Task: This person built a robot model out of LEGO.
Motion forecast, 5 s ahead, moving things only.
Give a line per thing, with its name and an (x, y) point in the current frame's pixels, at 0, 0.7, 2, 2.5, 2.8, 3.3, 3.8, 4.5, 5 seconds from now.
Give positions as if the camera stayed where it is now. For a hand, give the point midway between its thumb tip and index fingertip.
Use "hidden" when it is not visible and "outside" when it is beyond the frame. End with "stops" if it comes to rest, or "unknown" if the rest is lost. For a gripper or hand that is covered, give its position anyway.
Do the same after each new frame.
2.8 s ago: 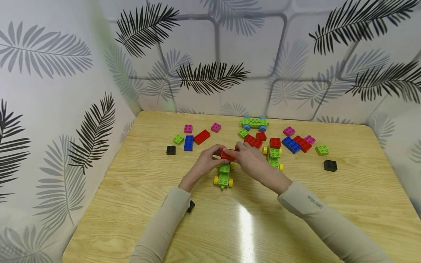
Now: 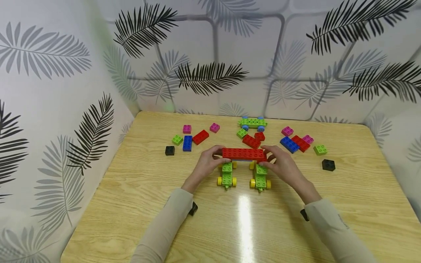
right hand: (258, 154) (257, 153) (256, 154) (256, 155) (256, 154) (256, 155) (259, 154) (317, 156) (315, 163)

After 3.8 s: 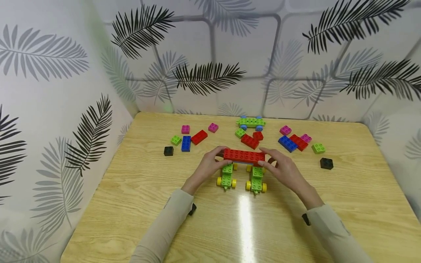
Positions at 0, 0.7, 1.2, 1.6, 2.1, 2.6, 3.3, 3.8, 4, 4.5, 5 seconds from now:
black square brick: (326, 164) (326, 164) (325, 163) (318, 164) (287, 153) (268, 154) stops
left hand: (230, 153) (230, 153) (230, 153) (231, 152) (232, 153) (232, 153) (232, 153) (232, 154) (232, 153) (232, 153) (201, 142)
right hand: (257, 154) (315, 154) (313, 161) (308, 159) (281, 152) (262, 154) (260, 155) stops

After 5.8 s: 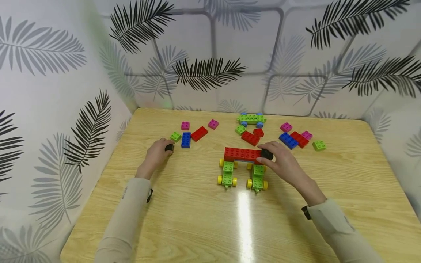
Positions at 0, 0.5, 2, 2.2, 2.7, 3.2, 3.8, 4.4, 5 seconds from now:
black square brick: (169, 148) (206, 146) (225, 151) stops
left hand: (178, 146) (211, 144) (229, 150) (229, 150) (230, 150) (230, 151) (217, 138) (183, 131) (183, 134)

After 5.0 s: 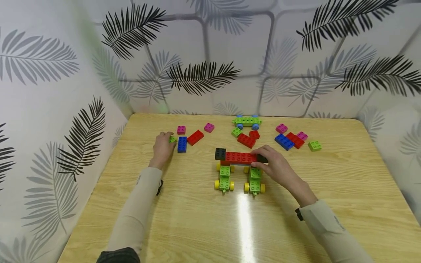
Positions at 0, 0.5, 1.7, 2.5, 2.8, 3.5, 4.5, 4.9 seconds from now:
lime green square brick: (172, 140) (189, 130) (234, 154) (236, 155) stops
left hand: (179, 138) (195, 130) (236, 153) stops
right hand: (249, 157) (248, 157) (249, 157) (248, 158) (248, 158) (248, 158) (282, 137) (304, 139)

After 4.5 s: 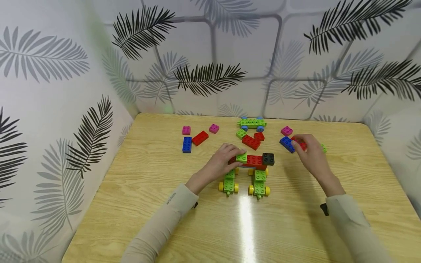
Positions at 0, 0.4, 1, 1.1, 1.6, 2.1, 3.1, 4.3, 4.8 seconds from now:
lime green square brick: (323, 148) (323, 148) (318, 149) (318, 150) (320, 150) (313, 138) (255, 155) (253, 157) (252, 157)
left hand: (243, 156) (242, 157) (241, 157) (240, 157) (235, 153) (230, 155) stops
right hand: (288, 139) (310, 142) (308, 146) (309, 147) (310, 147) (301, 137) (249, 155) stops

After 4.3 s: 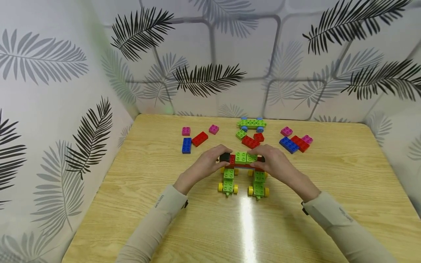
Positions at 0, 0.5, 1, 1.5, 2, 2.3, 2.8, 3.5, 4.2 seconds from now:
right hand: (247, 157) (247, 157) (247, 157) (246, 158) (247, 157) (246, 159) (246, 158) (246, 156) (280, 141)

